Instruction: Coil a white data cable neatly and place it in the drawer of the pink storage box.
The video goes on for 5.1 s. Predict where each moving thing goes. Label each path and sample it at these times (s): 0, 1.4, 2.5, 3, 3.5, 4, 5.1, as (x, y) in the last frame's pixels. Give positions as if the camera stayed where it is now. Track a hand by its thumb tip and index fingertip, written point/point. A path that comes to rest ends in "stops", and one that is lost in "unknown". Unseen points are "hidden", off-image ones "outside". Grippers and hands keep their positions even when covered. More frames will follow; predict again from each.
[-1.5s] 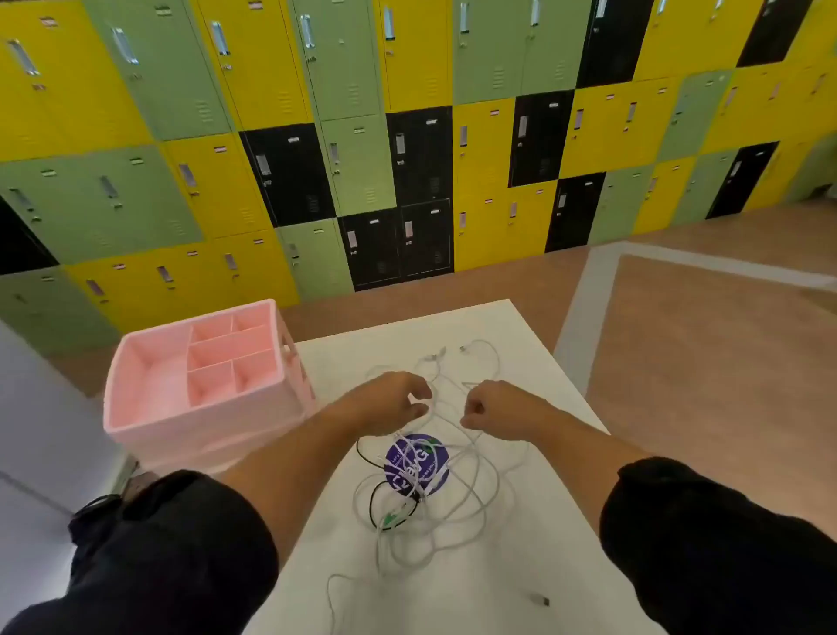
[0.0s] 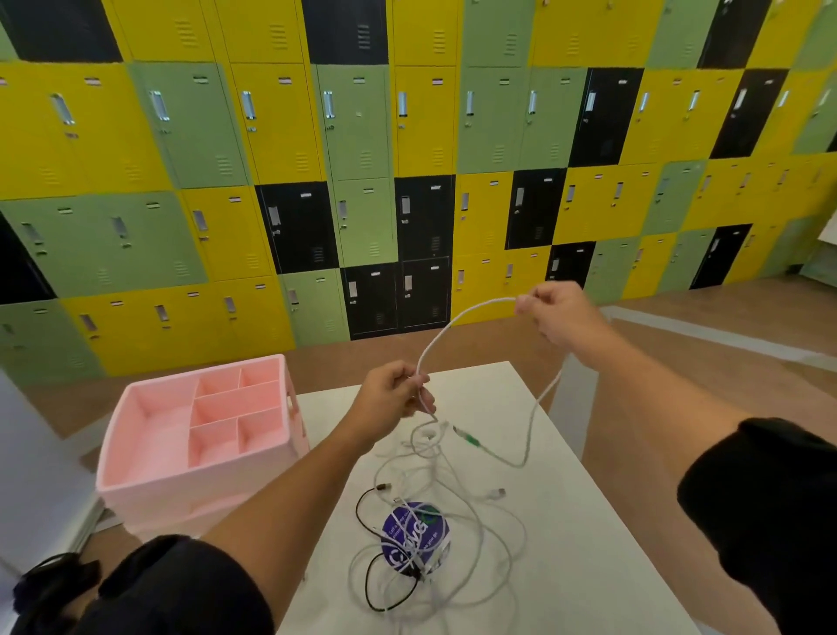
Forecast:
white data cable with green tag: (490, 302) (495, 402) (492, 398) (398, 372) (390, 359) (373, 397) (394, 365)
left hand: (418, 377)/(426, 383) (421, 363)/(433, 388) (397, 356)/(411, 367) (398, 366)/(410, 380) (356, 318)/(367, 333) (355, 335)/(376, 348) (391, 349)/(406, 360)
right hand: (519, 294)/(517, 315) (452, 357)/(435, 333) (417, 340)/(410, 347) (406, 350)/(425, 361) (398, 374)/(391, 397) (375, 407)/(375, 422) (395, 336)/(392, 342)

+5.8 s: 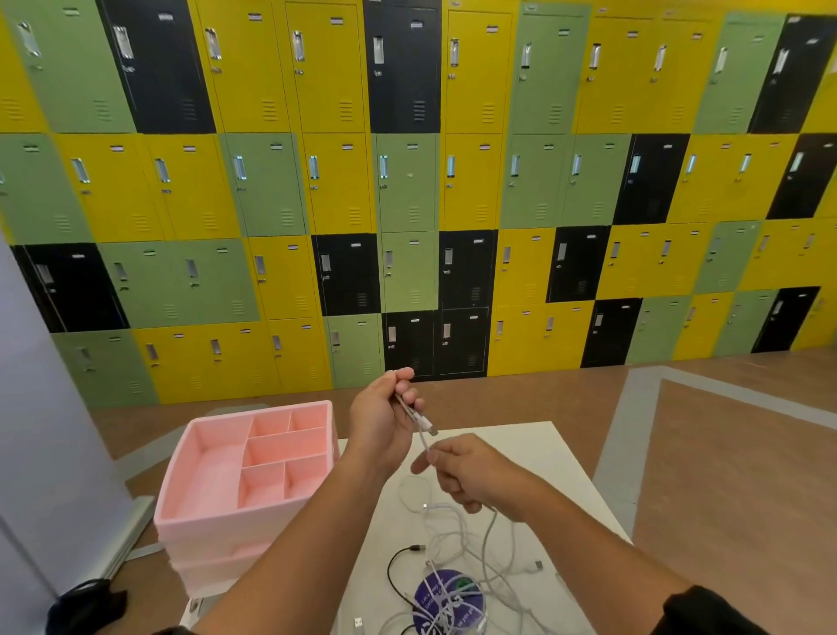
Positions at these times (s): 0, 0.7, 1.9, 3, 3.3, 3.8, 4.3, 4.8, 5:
white data cable with green tag: (418, 426) (440, 417) (438, 415) (448, 434) (449, 437) (437, 427) (409, 426) (429, 435) (436, 436)
left hand: (391, 375)/(413, 374) (429, 396)/(440, 417) (411, 391)/(435, 398) (433, 409)/(458, 428) (431, 408)/(444, 428) (418, 397)/(428, 417) (392, 387)/(418, 386) (433, 417)/(450, 439) (432, 405)/(451, 428)
right hand: (431, 451)/(418, 474) (436, 397)/(436, 406) (445, 402)/(425, 411) (443, 401)/(445, 408) (446, 403)/(442, 414) (444, 404)/(424, 412) (415, 466)/(416, 484) (429, 411)/(440, 412) (438, 404)/(438, 421)

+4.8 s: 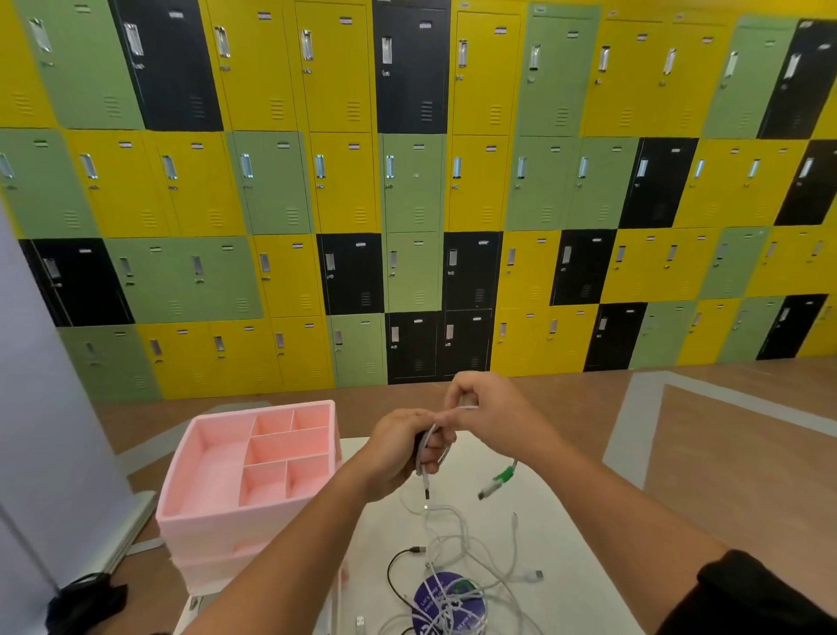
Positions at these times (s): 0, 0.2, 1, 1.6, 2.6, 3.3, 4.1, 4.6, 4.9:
white data cable with green tag: (433, 437) (440, 439) (433, 409) (447, 425) (423, 433) (412, 423) (420, 436) (418, 420) (428, 420)
left hand: (437, 420)/(453, 441) (436, 407)/(455, 431) (411, 382)/(416, 404) (435, 395)/(441, 423) (399, 390)/(411, 407) (388, 389)/(404, 404) (407, 401)/(420, 417) (394, 385)/(410, 405) (407, 386)/(417, 409)
right hand: (433, 414)/(444, 415) (442, 406)/(442, 424) (483, 403)/(479, 403) (454, 411)/(437, 418) (449, 507)/(434, 502) (434, 432)/(425, 454) (440, 419)/(430, 433) (444, 401)/(433, 398) (451, 397)/(444, 388)

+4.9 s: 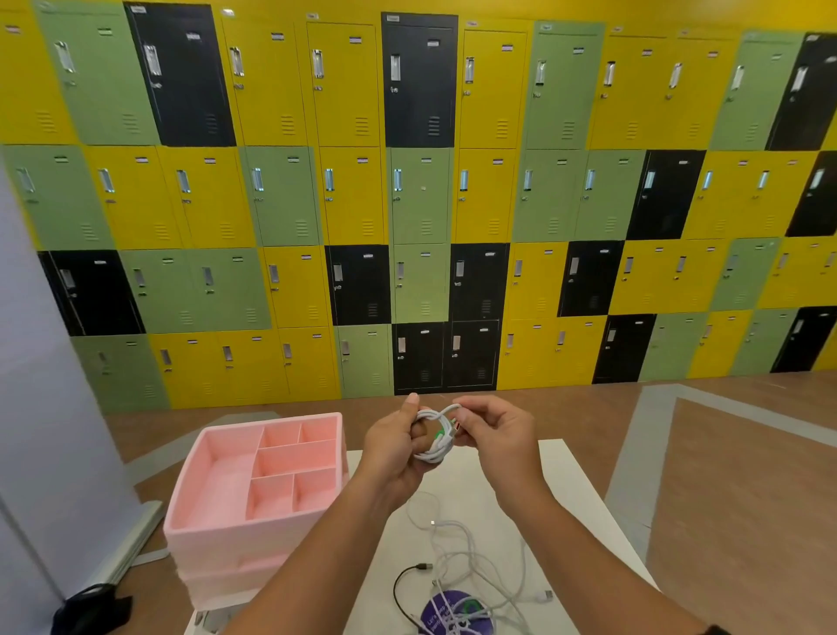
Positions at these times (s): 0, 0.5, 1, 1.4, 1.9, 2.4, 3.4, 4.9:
white data cable with green tag: (435, 435) (437, 431) (428, 424) (449, 435) (451, 445) (448, 445) (282, 596) outside
left hand: (415, 400)/(425, 423) (418, 395)/(441, 415) (398, 400)/(426, 411) (438, 404)/(449, 409) (447, 417)/(451, 423) (436, 431)/(450, 423) (262, 596)/(267, 587) (275, 632)/(277, 628)
right hand: (459, 411)/(452, 403) (450, 420)/(448, 416) (431, 432)/(438, 425) (456, 417)/(452, 422) (462, 410)/(456, 418) (461, 438)/(459, 429) (308, 589)/(290, 581) outside

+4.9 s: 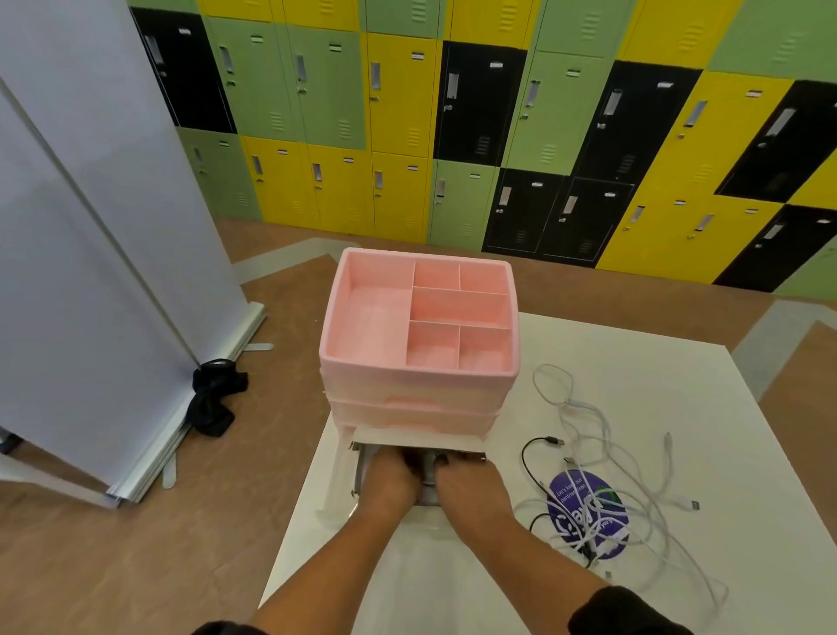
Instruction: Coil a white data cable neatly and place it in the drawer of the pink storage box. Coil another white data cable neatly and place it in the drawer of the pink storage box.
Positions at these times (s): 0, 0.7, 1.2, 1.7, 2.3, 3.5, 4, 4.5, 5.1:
plain white data cable: hidden (637, 533) (612, 537) (662, 507) (726, 404) (801, 351) (725, 362) (755, 336) (705, 395)
left hand: (411, 464)/(417, 463) (418, 475)/(420, 481) (549, 507)/(543, 513) (643, 500)/(636, 508) (700, 394)/(719, 419) (650, 373)/(667, 401) (661, 339)/(675, 359) (674, 337)/(699, 360) (646, 291)/(680, 306)
right hand: (473, 536)/(457, 511) (506, 497)/(489, 486) (633, 517)/(616, 497) (664, 494)/(650, 492) (829, 367)/outside outside (698, 374)/(692, 381) (751, 330)/(718, 356) (655, 389)/(678, 432)

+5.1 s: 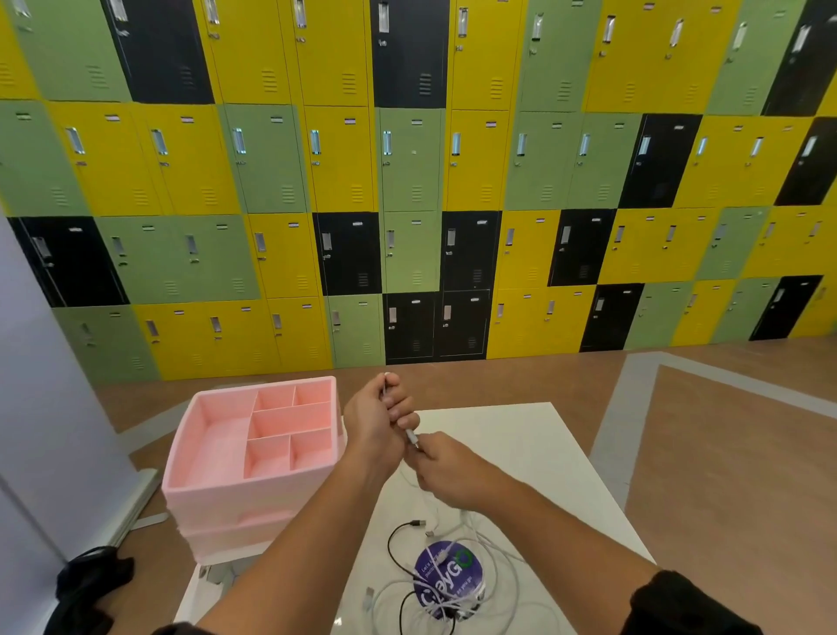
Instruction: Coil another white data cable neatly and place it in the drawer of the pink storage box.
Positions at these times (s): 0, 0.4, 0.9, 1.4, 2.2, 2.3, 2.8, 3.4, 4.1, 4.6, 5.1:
plain white data cable: (412, 439) (415, 441) (431, 418) (429, 415) (436, 417) (435, 416) (428, 407) (401, 442) (430, 410) (434, 419) (429, 410)
left hand: (388, 379)/(398, 385) (404, 400)/(416, 417) (428, 413)/(454, 423) (427, 405)/(444, 422) (426, 406)/(438, 417) (427, 403)/(437, 415) (424, 391)/(428, 407) (378, 388)/(391, 394) (423, 396)/(434, 413) (419, 390)/(438, 413) (408, 379)/(418, 399)
right hand: (402, 444)/(418, 471) (412, 441)/(411, 456) (431, 407)/(434, 413) (431, 393)/(431, 402) (436, 395)/(434, 406) (435, 390)/(430, 401) (441, 380)/(427, 392) (411, 461)/(409, 477) (435, 390)/(430, 396) (435, 384)/(430, 398) (438, 381)/(421, 389)

